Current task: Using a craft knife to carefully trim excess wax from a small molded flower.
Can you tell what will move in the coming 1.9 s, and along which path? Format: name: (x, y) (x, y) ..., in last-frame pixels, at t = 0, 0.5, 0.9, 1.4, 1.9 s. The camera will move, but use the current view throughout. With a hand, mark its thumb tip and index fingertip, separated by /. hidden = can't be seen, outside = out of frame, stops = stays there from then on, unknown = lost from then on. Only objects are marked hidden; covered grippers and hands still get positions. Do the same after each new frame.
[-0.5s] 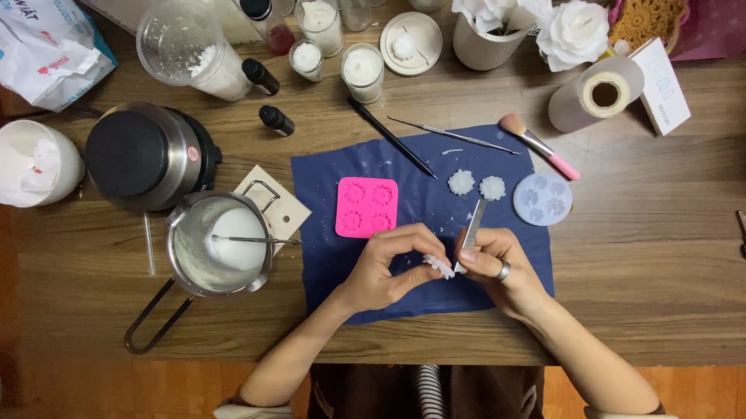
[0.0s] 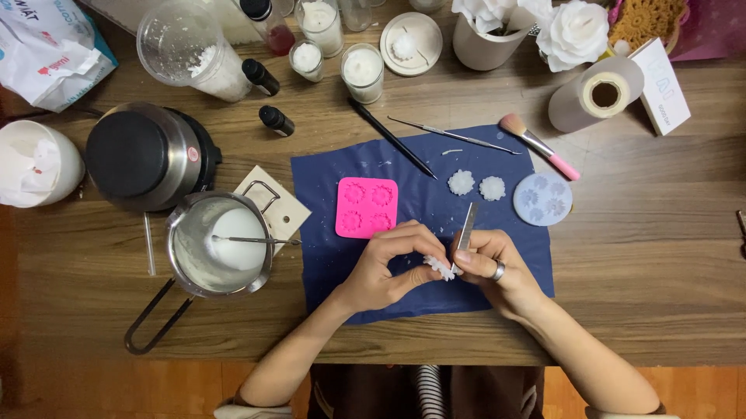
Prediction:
left hand: (449, 273)/(454, 265) (449, 274)/(453, 266) (449, 278)/(452, 276) (447, 278)/(451, 277) (447, 282)/(446, 283)

